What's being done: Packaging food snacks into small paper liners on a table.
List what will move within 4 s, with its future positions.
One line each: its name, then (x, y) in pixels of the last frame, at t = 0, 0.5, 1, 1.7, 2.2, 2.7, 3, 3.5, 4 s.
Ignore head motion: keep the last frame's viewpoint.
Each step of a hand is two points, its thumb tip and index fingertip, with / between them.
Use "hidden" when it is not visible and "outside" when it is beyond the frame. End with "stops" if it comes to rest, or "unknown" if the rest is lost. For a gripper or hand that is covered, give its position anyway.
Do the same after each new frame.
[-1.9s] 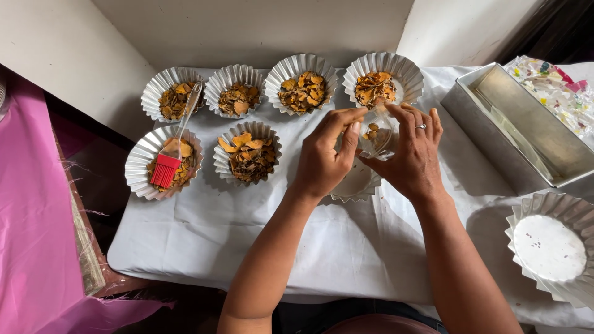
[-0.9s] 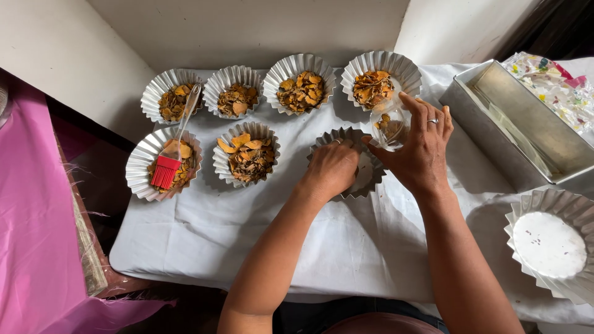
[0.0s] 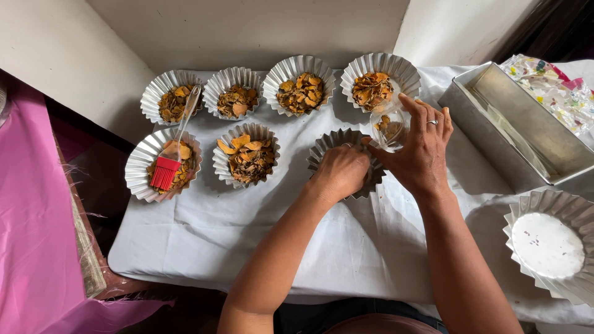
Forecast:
clear plastic snack packets: (390, 125) (376, 133) (401, 122) (422, 118) (586, 165) outside (561, 218) (535, 224) (523, 228)
left hand: (355, 169)/(358, 169) (361, 124)/(361, 125) (361, 127)/(356, 119) (366, 131)/(363, 131) (362, 129)/(358, 126) (354, 122)/(348, 119) (354, 121)/(348, 117) (356, 122)/(348, 122) (343, 131)/(344, 128)
right hand: (368, 144)/(401, 97) (363, 156)/(388, 105) (369, 137)/(420, 99) (387, 122)/(444, 98) (584, 161)/(572, 137) outside (568, 215)/(571, 180) (509, 239)/(554, 185) (489, 241)/(538, 193)

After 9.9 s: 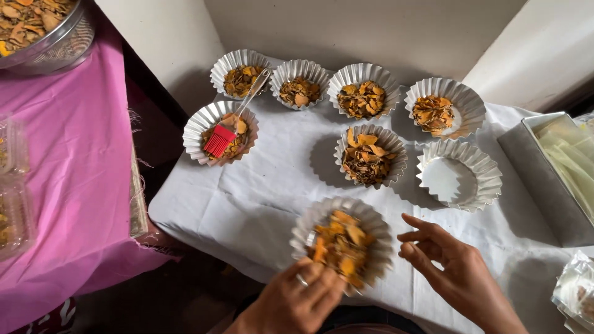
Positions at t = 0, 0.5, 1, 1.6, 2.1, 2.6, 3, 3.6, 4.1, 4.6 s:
red silicone brush with clear handle: (235, 118) (235, 118) (235, 118) (276, 131) (293, 129) (293, 129) (293, 129) (283, 136) (286, 131) (267, 83)
wide fluted metal tin of chips: (221, 134) (221, 134) (221, 134) (278, 151) (295, 152) stops
small fluted metal tin of chips: (342, 246) (229, 193) (193, 178) (203, 145) (224, 133) stops
left hand: (337, 289)/(343, 280) (243, 219)/(242, 221) (220, 195)/(216, 201) (221, 157)/(215, 162) (246, 154)/(243, 147) (279, 160)/(283, 150) (342, 162)/(347, 155) (283, 133)/(274, 135) (292, 133)/(281, 139) (298, 91)/(288, 85)
right hand: (406, 251)/(401, 219) (271, 163)/(260, 144) (249, 162)/(240, 144) (303, 180)/(303, 169) (323, 197)/(331, 179) (503, 306)/(507, 254) (562, 313)/(550, 285) (522, 304)/(544, 268) (404, 165)/(398, 153) (377, 151)/(382, 152)

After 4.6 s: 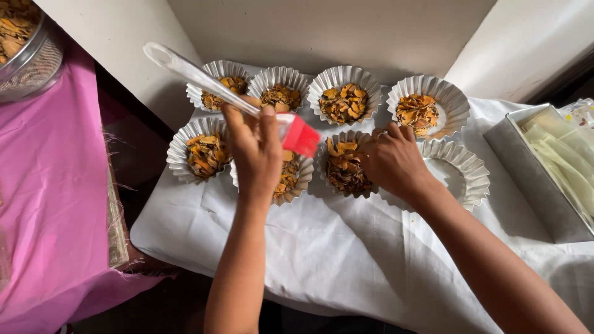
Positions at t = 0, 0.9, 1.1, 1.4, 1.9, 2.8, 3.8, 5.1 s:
red silicone brush with clear handle: (237, 100) (341, 168) (306, 148) (298, 144) (299, 145) (318, 139) (326, 137) (357, 149)
left hand: (269, 107)/(260, 100) (360, 157)/(354, 161) (330, 141)/(326, 136) (323, 137)/(318, 135) (326, 139)/(320, 136) (341, 143)/(335, 137) (342, 131)/(339, 133) (382, 146)/(375, 139)
right hand: (364, 157)/(369, 157) (389, 162)/(387, 166) (443, 159)/(456, 176) (396, 167)/(394, 159) (366, 167)/(370, 165) (382, 176)/(387, 175) (421, 174)/(422, 174) (481, 162)/(486, 185)

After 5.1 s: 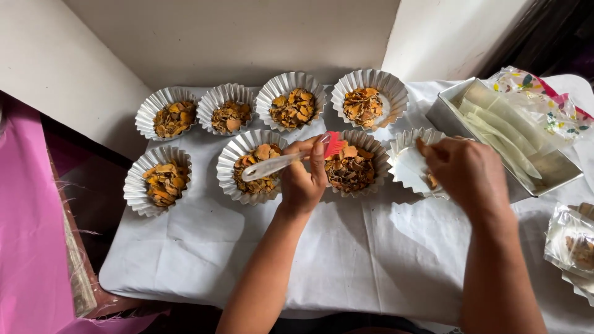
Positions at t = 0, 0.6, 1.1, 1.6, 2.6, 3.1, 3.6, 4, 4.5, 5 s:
red silicone brush with clear handle: (295, 158) (298, 157) (290, 160) (303, 158) (292, 159) (323, 162) (298, 160) (296, 157) (295, 163) (286, 158)
left hand: (321, 149)/(315, 143) (322, 144)/(315, 143) (318, 149)/(308, 147) (326, 151)/(316, 153) (321, 150)/(313, 150) (340, 160)/(333, 160) (323, 150)/(315, 148) (318, 146)/(309, 148) (324, 153)/(316, 154) (313, 147)/(303, 145)
right hand: (419, 146)/(429, 167) (360, 160)/(361, 151) (358, 152)/(358, 152) (378, 144)/(376, 148) (359, 159)/(361, 156) (378, 152)/(380, 149) (393, 163)/(395, 159) (348, 173)/(353, 175) (365, 150)/(368, 148) (393, 155)/(397, 157)

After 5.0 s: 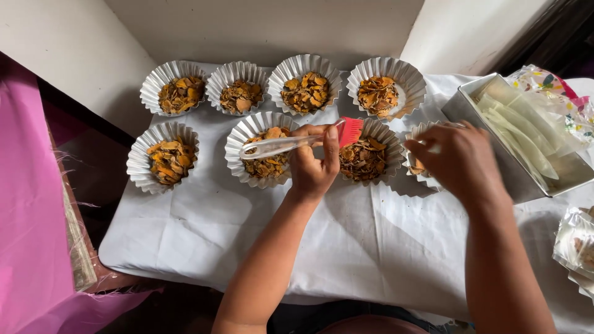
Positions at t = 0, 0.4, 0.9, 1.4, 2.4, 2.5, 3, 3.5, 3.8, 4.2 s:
red silicone brush with clear handle: (303, 141) (290, 141) (309, 140) (309, 139) (314, 138) (317, 134) (295, 140) (286, 142) (318, 147) (319, 143)
left hand: (332, 132)/(321, 129) (319, 125)/(310, 128) (334, 133)/(324, 135) (336, 134)/(326, 132) (339, 133)/(326, 132) (343, 131)/(331, 130) (323, 130)/(315, 128) (318, 128)/(307, 130) (342, 138)/(333, 140) (347, 140)/(341, 138)
right hand: (410, 146)/(414, 150) (352, 142)/(361, 146) (383, 135)/(379, 140) (436, 142)/(438, 145) (378, 136)/(377, 141) (388, 131)/(384, 136) (388, 146)/(389, 147) (347, 141)/(349, 141) (379, 125)/(381, 126) (425, 137)/(432, 139)

